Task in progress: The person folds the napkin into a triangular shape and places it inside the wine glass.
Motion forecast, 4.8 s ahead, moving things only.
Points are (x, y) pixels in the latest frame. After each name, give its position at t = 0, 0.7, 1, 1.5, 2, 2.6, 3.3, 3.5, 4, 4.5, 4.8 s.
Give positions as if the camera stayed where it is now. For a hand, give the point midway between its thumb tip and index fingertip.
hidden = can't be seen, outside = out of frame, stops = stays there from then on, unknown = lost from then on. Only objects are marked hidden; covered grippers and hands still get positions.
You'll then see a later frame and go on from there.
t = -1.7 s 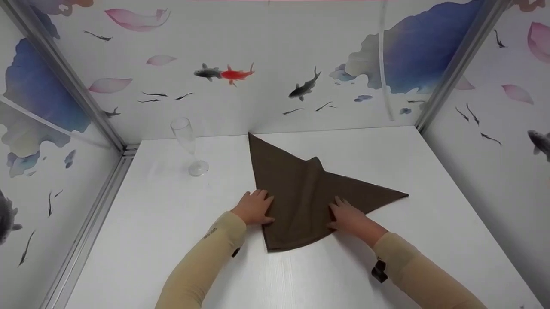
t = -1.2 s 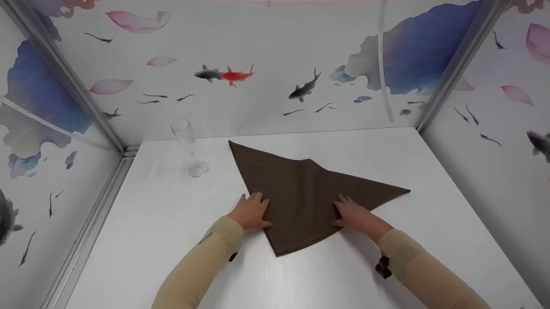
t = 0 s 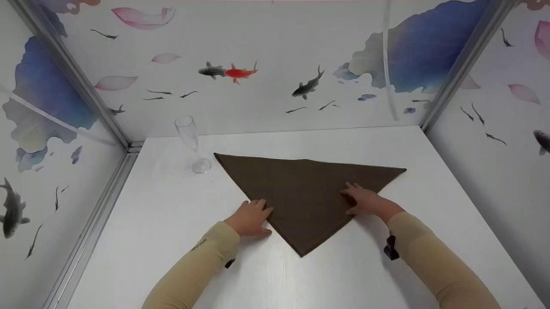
left hand: (276, 220) (280, 226) (280, 227) (287, 231) (298, 240) (310, 255) (312, 254) (313, 252) (317, 248) (317, 247) (320, 251)
right hand: (347, 202) (352, 199) (354, 202) (348, 220) (340, 236) (327, 253) stops

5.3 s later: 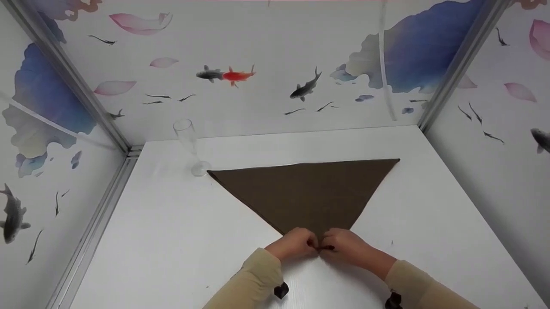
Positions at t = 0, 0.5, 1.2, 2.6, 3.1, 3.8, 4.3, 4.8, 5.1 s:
left hand: (321, 251) (321, 247) (320, 247) (315, 243) (317, 240) (316, 243) (316, 236) stops
right hand: (324, 250) (324, 247) (323, 249) (323, 244) (322, 244) (320, 242) stops

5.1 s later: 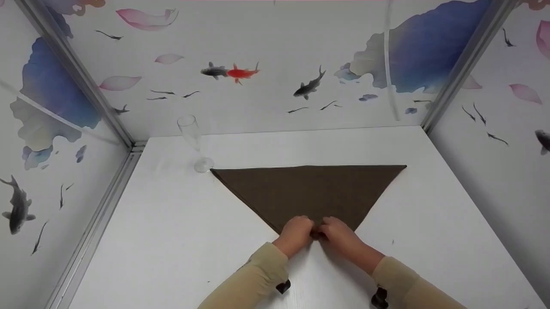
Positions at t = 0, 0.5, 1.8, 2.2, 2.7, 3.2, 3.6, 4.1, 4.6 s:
left hand: (316, 235) (316, 233) (313, 232) (311, 232) (311, 229) (311, 226) (309, 227) stops

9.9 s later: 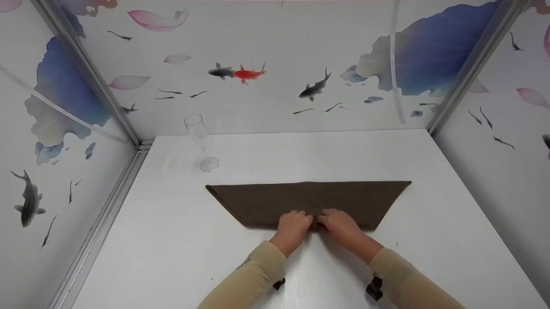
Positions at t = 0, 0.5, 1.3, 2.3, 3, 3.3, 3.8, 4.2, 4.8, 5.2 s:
left hand: (310, 225) (309, 225) (308, 224) (305, 225) (306, 225) (304, 226) (299, 223) (300, 222) stops

